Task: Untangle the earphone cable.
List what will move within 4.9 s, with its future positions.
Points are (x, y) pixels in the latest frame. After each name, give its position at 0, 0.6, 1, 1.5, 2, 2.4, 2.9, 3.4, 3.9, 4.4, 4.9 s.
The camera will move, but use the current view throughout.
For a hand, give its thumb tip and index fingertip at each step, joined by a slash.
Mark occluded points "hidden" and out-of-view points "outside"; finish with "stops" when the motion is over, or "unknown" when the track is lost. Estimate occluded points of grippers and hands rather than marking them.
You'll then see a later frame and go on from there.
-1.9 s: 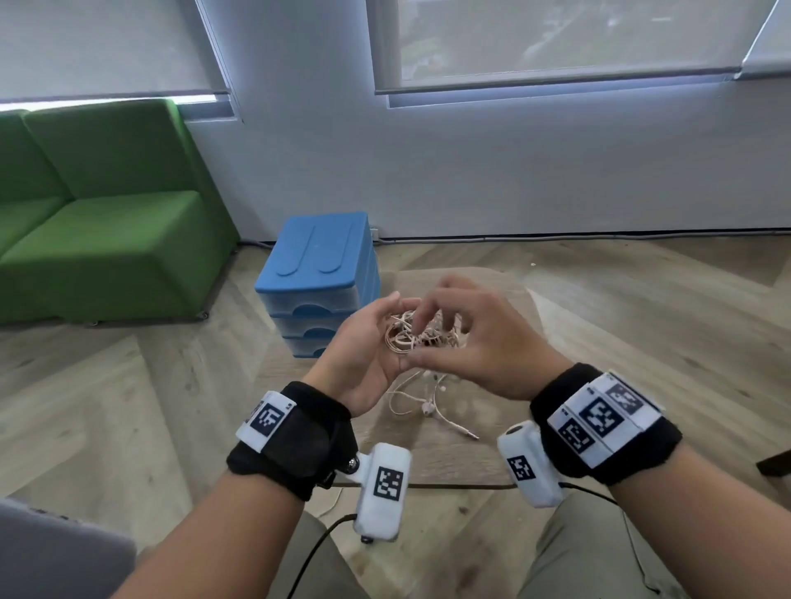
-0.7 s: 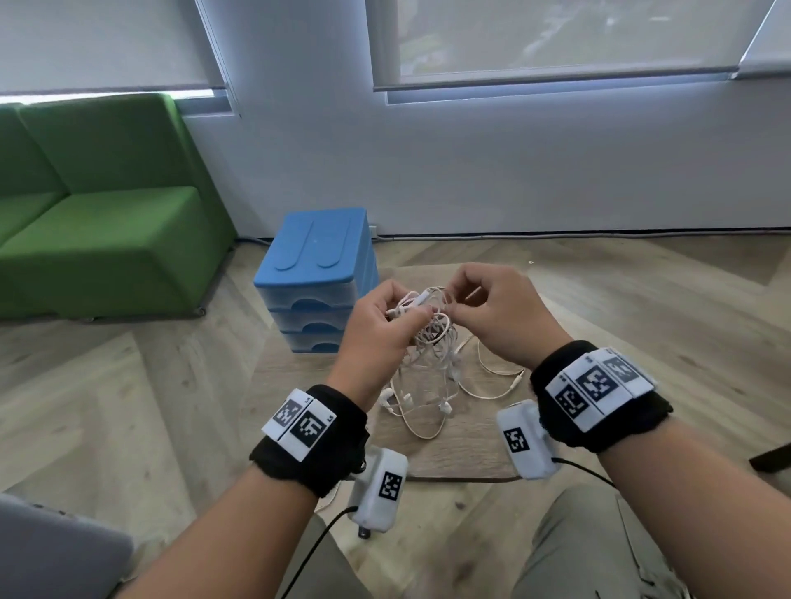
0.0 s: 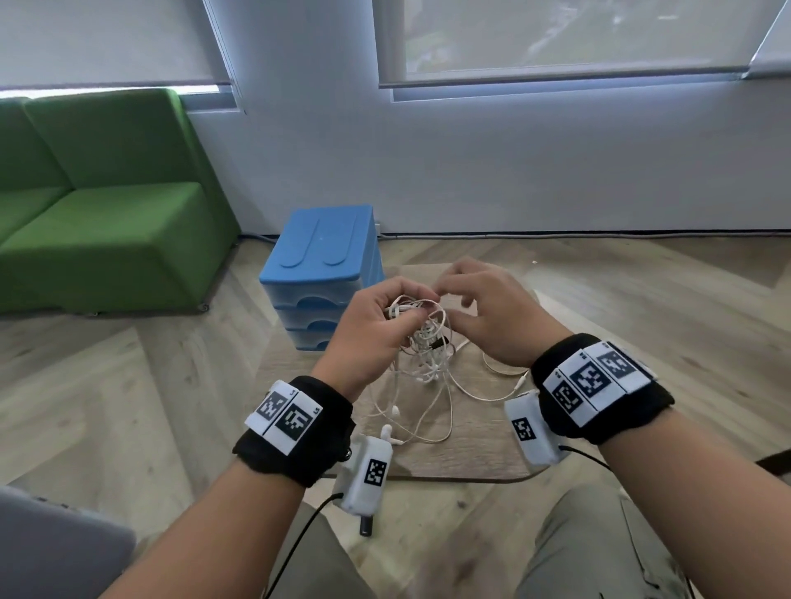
tangled white earphones: (423, 343) (417, 342) (410, 340) (409, 343) (399, 341) (402, 342) (402, 344) (396, 348) (400, 363) (350, 338) (325, 307)
left hand: (429, 310)/(435, 304) (425, 310)/(432, 302) (414, 306)/(423, 293) (409, 307)/(419, 297) (401, 304)/(411, 293) (408, 303)/(419, 293) (411, 302)/(421, 290) (405, 310)/(416, 300) (412, 322)/(421, 304) (345, 284)/(366, 260) (304, 253)/(319, 222)
right hand: (435, 312)/(425, 305) (434, 297)/(433, 305) (442, 299)/(430, 262) (468, 290)/(453, 268) (492, 281)/(482, 269) (462, 268)/(451, 285) (441, 276)/(443, 302) (472, 302)/(475, 253) (480, 267)/(489, 294) (452, 341)/(423, 315) (383, 374)/(384, 375)

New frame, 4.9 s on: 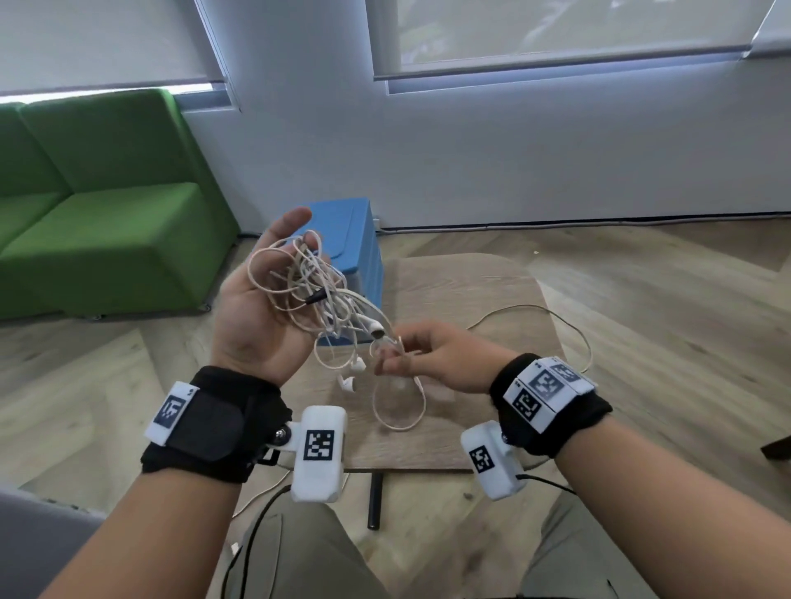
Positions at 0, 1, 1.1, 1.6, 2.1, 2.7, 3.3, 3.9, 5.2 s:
tangled white earphones: (324, 301) (336, 285) (332, 284) (340, 288) (391, 317) (413, 321) (416, 318) (424, 324) (453, 312)
left hand: (300, 246)/(314, 214) (308, 232)/(322, 207) (303, 230)/(318, 204) (314, 233)/(326, 210) (377, 279)/(389, 264) (385, 306)/(402, 292) (397, 291)/(401, 304) (415, 276)/(419, 274) (431, 303)/(433, 296)
right hand: (385, 368)/(385, 368) (468, 342)/(469, 334) (472, 336)/(468, 326) (396, 335)/(406, 342) (442, 257)/(441, 277) (448, 280)/(447, 296) (460, 282)/(463, 299) (463, 300)/(460, 307) (484, 264)/(486, 276)

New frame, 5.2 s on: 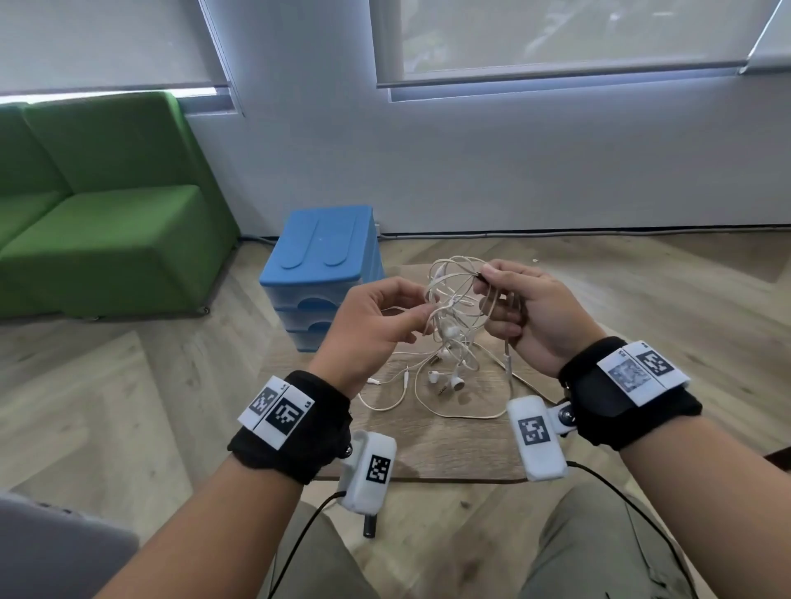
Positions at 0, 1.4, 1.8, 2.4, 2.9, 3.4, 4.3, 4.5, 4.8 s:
tangled white earphones: (454, 321) (442, 325) (447, 322) (450, 339) (442, 342) (453, 330) (441, 343) stops
left hand: (432, 311)/(433, 304) (409, 284)/(433, 284) (433, 294)/(442, 279) (444, 331)/(436, 279) (437, 309)/(433, 308) (433, 335)/(445, 287) (442, 326)/(440, 307) (440, 326)/(437, 318) (438, 315)/(432, 313)
right hand: (485, 273)/(487, 285) (468, 304)/(483, 321) (473, 293)/(475, 308) (453, 274)/(456, 287) (438, 296)/(447, 309) (460, 272)/(462, 285) (445, 313)/(441, 310) (445, 308)/(447, 310) (461, 314)/(456, 318)

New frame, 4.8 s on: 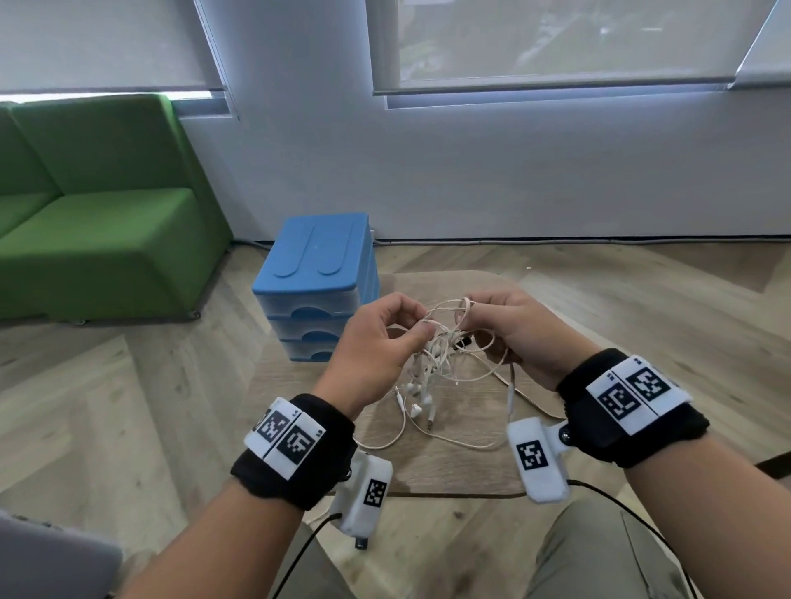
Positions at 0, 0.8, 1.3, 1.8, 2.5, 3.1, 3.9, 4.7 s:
left hand: (436, 326)/(429, 324) (439, 354)/(436, 317) (442, 339)/(434, 324) (443, 353)/(436, 344) (437, 328)/(432, 327) (430, 317)/(432, 327) (418, 332)/(429, 311) (424, 324)/(430, 317)
right hand: (459, 326)/(454, 330) (457, 320)/(455, 320) (444, 328)/(452, 335) (447, 329)/(455, 328) (458, 343)/(464, 341) (441, 357)/(452, 352) (440, 319)/(444, 325) (455, 321)/(451, 322)

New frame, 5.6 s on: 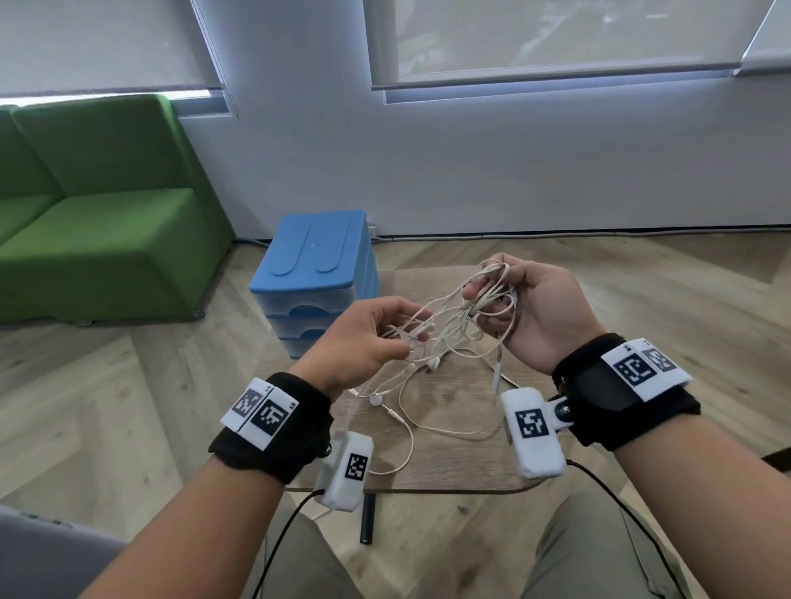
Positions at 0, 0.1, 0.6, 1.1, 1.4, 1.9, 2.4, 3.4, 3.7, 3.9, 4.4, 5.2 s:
tangled white earphones: (450, 329) (449, 329) (448, 337) (431, 350) (428, 347) (433, 344) (426, 341) (425, 351) (433, 357) (430, 362) (418, 368) (392, 361)
left hand: (409, 354)/(430, 320) (404, 348)/(430, 318) (421, 330)/(426, 313) (422, 318)/(420, 314) (413, 310)/(411, 311) (427, 324)/(418, 316) (421, 315)/(411, 300) (398, 327)/(404, 318) (392, 343)/(403, 330) (403, 358)/(407, 324) (422, 320)/(421, 329) (394, 308)/(404, 306)
right hand: (495, 281)/(493, 277) (497, 279)/(494, 277) (499, 294)/(491, 284) (434, 315)/(431, 314) (436, 303)/(445, 313) (439, 296)/(450, 305) (438, 294)/(448, 304) (446, 305)/(445, 286) (479, 313)/(464, 312) (489, 318)/(455, 301) (483, 305)/(462, 286) (479, 253)/(471, 278)

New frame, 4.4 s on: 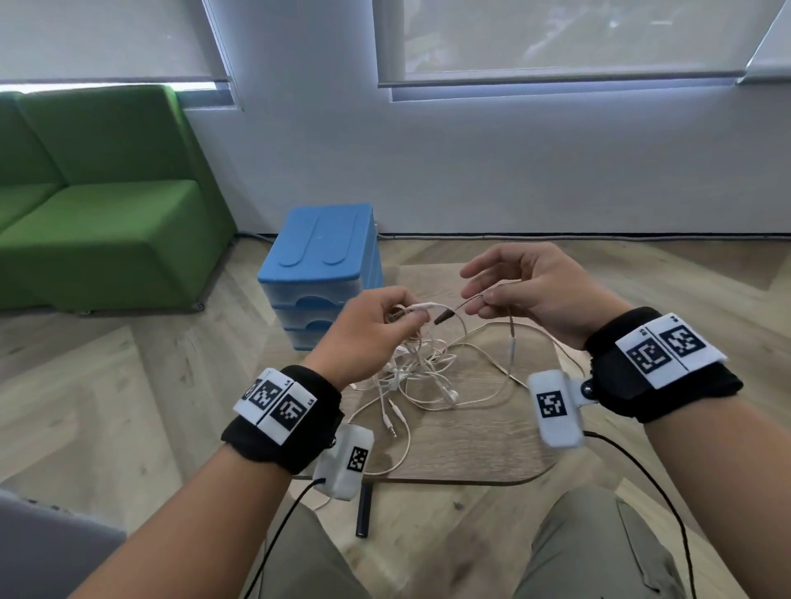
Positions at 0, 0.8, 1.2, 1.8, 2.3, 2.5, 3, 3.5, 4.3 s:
tangled white earphones: (423, 361) (398, 353) (394, 354) (401, 362) (408, 356) (412, 353) (422, 355) (407, 357) (408, 342)
left hand: (428, 313)/(427, 322) (401, 301)/(411, 299) (415, 330)/(421, 313) (413, 347)/(416, 324) (410, 342)/(401, 325) (414, 335)/(405, 321) (412, 352)/(436, 330) (405, 334)/(401, 336) (398, 336)/(400, 309)
right hand: (488, 300)/(468, 281) (486, 249)/(477, 273) (518, 209)/(506, 223) (431, 296)/(445, 300) (446, 299)/(449, 307) (446, 292)/(449, 302) (462, 263)/(461, 270) (476, 258)/(460, 274) (447, 299)/(456, 305)

